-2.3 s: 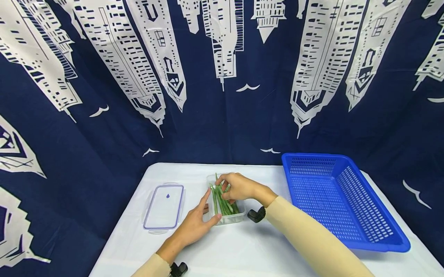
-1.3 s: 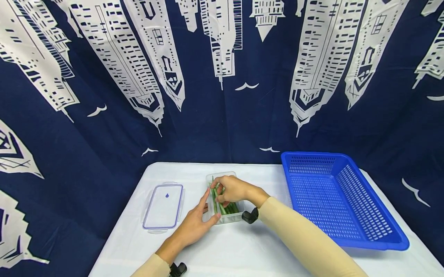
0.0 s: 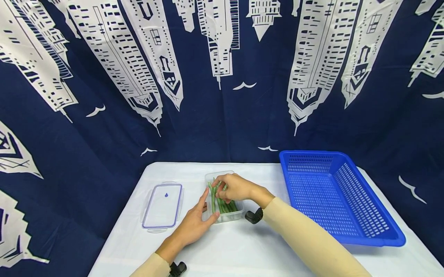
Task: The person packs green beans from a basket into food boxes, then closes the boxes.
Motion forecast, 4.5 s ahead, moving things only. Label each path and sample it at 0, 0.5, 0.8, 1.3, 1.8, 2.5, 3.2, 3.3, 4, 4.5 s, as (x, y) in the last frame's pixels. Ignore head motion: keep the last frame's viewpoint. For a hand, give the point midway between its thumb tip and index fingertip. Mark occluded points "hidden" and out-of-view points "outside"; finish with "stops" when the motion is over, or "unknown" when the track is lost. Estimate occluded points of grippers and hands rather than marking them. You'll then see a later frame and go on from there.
clear box lid with blue rim: (162, 205) (162, 205) (162, 205) (162, 205) (162, 205) (165, 205) (164, 206) (164, 206) (167, 198) (173, 189)
left hand: (218, 200) (218, 200) (218, 199) (218, 200) (216, 200) (169, 197) (153, 209) (155, 210) (160, 195) (165, 186)
right hand: (221, 191) (223, 191) (226, 189) (233, 194) (236, 199) stops

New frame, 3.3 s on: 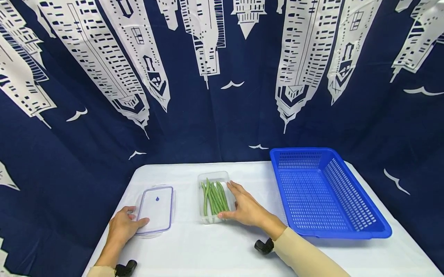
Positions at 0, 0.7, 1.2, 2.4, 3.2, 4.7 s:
clear box lid with blue rim: (154, 209) (157, 201) (162, 192) (196, 180) (206, 177) (212, 191)
left hand: (145, 214) (150, 198) (154, 189) (192, 180) (212, 188) (200, 192)
right hand: (228, 198) (228, 198) (228, 198) (202, 174) (215, 173) (234, 186)

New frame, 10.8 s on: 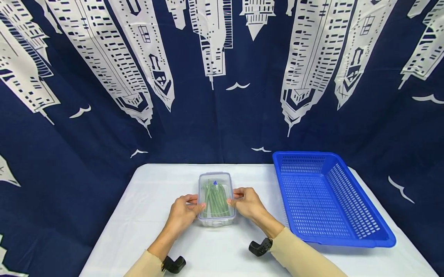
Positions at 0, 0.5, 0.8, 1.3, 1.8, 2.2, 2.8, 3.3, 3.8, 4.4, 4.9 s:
left hand: (207, 200) (205, 196) (205, 193) (206, 192) (210, 191) (209, 192) (208, 195) (205, 194) (204, 195) (203, 195) (206, 199)

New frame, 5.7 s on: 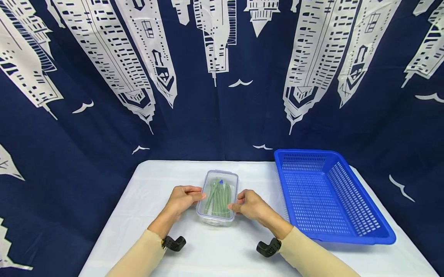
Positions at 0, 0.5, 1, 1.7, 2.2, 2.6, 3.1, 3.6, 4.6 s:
left hand: (208, 192) (204, 193) (203, 203) (192, 189) (195, 200) (196, 204) (195, 204) (199, 202) (215, 199)
right hand: (237, 204) (238, 191) (227, 176) (239, 183) (239, 184) (238, 186) (238, 186) (239, 187) (242, 192)

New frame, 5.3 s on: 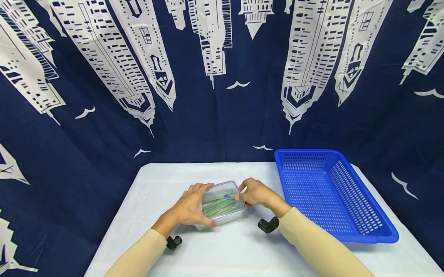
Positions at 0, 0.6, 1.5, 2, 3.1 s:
left hand: (220, 203) (221, 203) (212, 202) (203, 200) (204, 195)
right hand: (242, 195) (243, 197) (262, 189) (276, 183) (304, 188)

